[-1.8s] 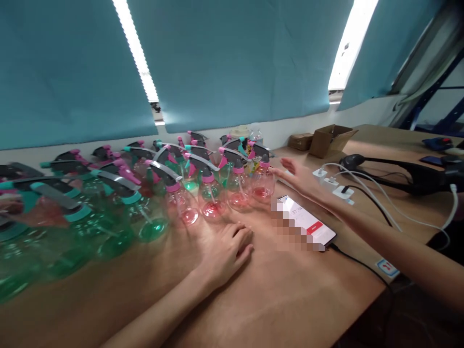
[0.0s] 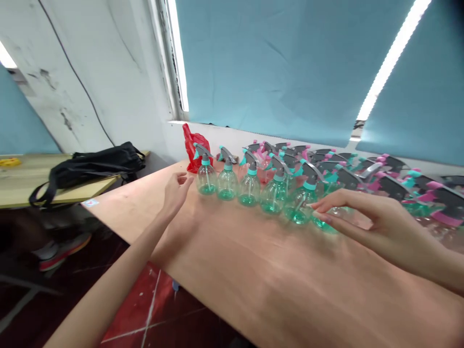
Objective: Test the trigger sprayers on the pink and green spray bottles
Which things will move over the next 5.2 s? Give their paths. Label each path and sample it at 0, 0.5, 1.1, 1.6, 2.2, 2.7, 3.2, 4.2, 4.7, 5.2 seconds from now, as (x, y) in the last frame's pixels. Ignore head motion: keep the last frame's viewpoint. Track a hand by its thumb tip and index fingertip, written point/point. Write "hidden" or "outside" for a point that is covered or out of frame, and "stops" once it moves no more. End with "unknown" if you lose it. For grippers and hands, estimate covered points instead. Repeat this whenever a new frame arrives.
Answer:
green spray bottle with grey and teal trigger: (207, 177) (205, 180) (202, 183) (228, 214) (289, 235) (401, 264) (427, 261) (414, 255) stops
right hand: (322, 219)/(318, 217) (317, 222)/(311, 218) (311, 226)/(306, 224) (226, 219)/(226, 193) (288, 229)/(280, 200) (414, 225)/(397, 214) (428, 228)/(429, 228) (406, 221)/(386, 220) stops

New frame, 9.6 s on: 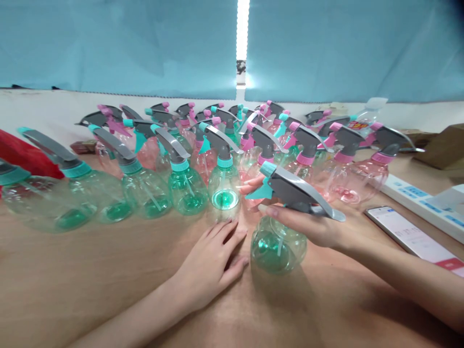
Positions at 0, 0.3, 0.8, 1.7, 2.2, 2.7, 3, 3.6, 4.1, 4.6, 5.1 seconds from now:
green spray bottle with grey and teal trigger: (280, 235) (280, 236) (278, 234) (278, 235) (278, 236) (279, 236) (279, 235) (279, 237) (281, 237) (240, 257) outside
left hand: (245, 258)/(248, 233) (245, 258)/(248, 235) (244, 258)/(248, 235) (245, 258)/(248, 233) (244, 257)/(247, 235) (244, 258)/(247, 235) (244, 259)/(248, 236) (246, 257)/(249, 236) (246, 256)/(248, 236) (234, 294)/(230, 242) outside/(20, 293)
right hand: (260, 209)/(238, 194) (257, 219)/(234, 189) (261, 216)/(241, 188) unknown

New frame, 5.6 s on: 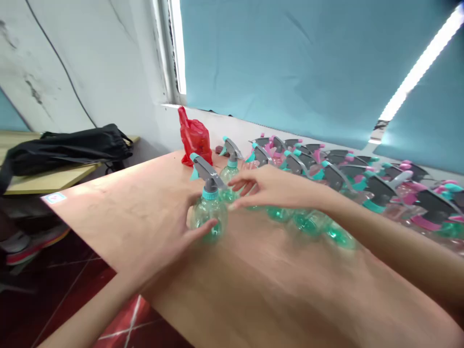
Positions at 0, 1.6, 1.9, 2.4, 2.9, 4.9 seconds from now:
green spray bottle with grey and teal trigger: (210, 211) (204, 170) stops
green spray bottle with grey and teal trigger: (232, 171) (262, 242) (337, 278) (429, 293) (443, 286) outside
left hand: (216, 218)/(208, 198) (270, 267)/(259, 218) (364, 325)/(340, 250) outside/(438, 268) (360, 277)/(358, 261) (360, 274)/(358, 259)
right hand: (233, 207)/(227, 187) (275, 207)/(260, 191) (422, 313)/(369, 218) outside/(433, 232) (456, 258)/(442, 225) outside/(453, 243)

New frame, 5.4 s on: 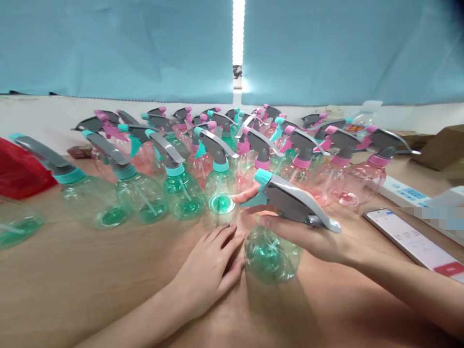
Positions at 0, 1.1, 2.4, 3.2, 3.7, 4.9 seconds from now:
right hand: (261, 223)/(239, 206) (258, 214)/(244, 196) (260, 220)/(242, 208) (262, 221)/(252, 222) (270, 224)/(251, 215) (259, 219)/(242, 199)

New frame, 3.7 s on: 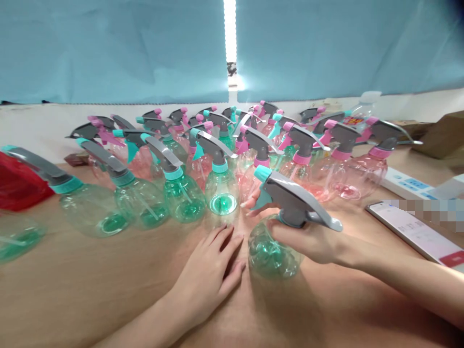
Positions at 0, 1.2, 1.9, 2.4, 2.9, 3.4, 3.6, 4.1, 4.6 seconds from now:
right hand: (272, 224)/(253, 216) (261, 219)/(243, 200) (264, 221)/(256, 216) (263, 221)/(246, 198) (265, 222)/(243, 189) (262, 224)/(250, 192) (266, 226)/(244, 203) (273, 225)/(257, 221) (267, 218)/(254, 183)

